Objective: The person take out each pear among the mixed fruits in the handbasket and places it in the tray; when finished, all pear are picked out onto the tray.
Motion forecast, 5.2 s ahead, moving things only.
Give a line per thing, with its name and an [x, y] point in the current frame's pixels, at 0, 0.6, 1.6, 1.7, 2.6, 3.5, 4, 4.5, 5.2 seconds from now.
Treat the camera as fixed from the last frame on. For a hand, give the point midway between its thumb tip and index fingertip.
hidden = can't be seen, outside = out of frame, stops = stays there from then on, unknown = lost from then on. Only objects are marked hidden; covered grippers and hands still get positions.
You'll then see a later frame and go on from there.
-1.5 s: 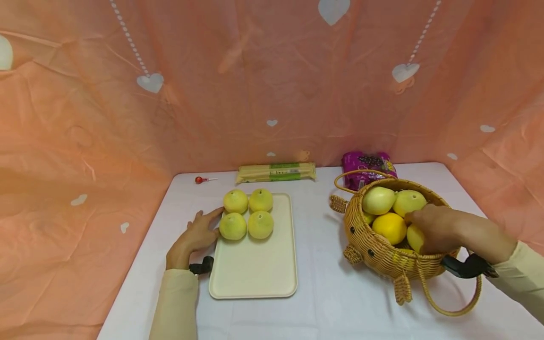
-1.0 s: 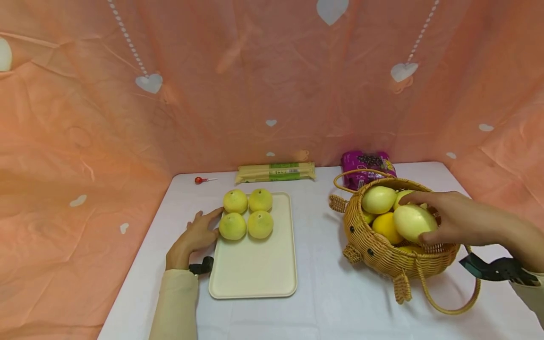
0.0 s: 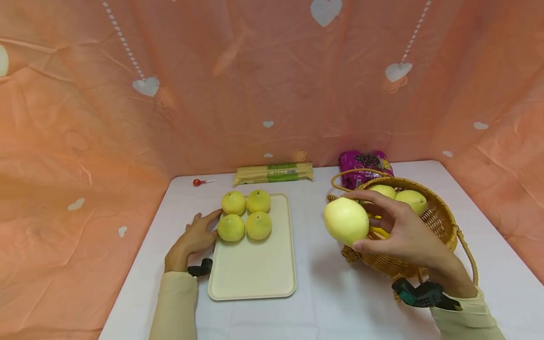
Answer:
pale yellow pear: [346, 221] [276, 236] [231, 264] [231, 265] [225, 253] stops
right hand: [345, 221] [275, 236] [226, 263] [225, 263] [235, 256] [385, 227] [408, 208] [400, 208] [403, 203]

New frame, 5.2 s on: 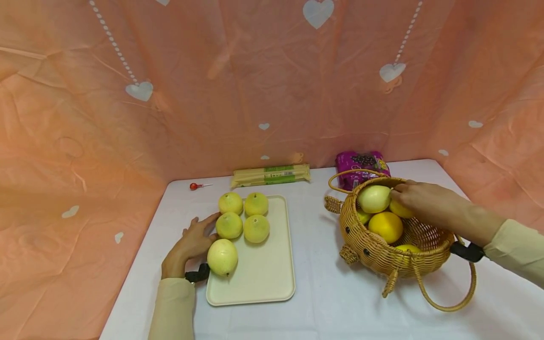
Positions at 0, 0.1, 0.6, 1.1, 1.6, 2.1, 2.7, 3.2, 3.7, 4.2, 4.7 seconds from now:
pale yellow pear: [403, 206] [403, 206] [404, 206] [404, 206] [406, 207] [390, 211] [340, 227] [297, 237] [264, 250] [256, 254] [256, 252]
right hand: [400, 202] [400, 201] [400, 204] [399, 209] [402, 209] [393, 211] [342, 227] [297, 235] [263, 248] [254, 251] [252, 250]

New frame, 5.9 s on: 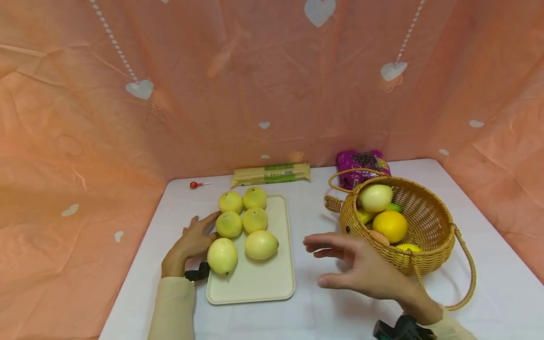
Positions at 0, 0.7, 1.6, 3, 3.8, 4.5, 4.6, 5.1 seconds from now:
pale yellow pear: [376, 197] [376, 197] [376, 197] [366, 206] [371, 207] [387, 209] [384, 214] [336, 241]
right hand: [309, 259] [400, 210] [385, 201] [357, 207] [365, 206] [390, 205] [386, 211] [336, 238]

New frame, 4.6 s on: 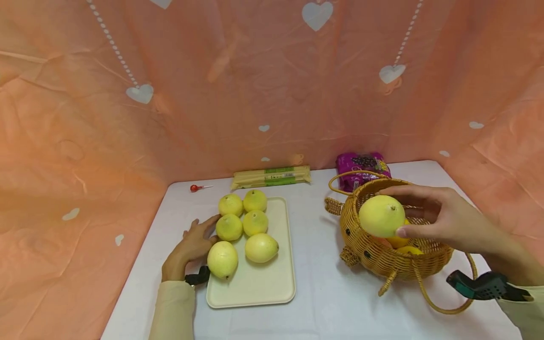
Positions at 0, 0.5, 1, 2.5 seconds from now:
pale yellow pear: [382, 216] [332, 244] [281, 262] [240, 284]
right hand: [385, 213] [335, 240] [282, 257] [236, 283]

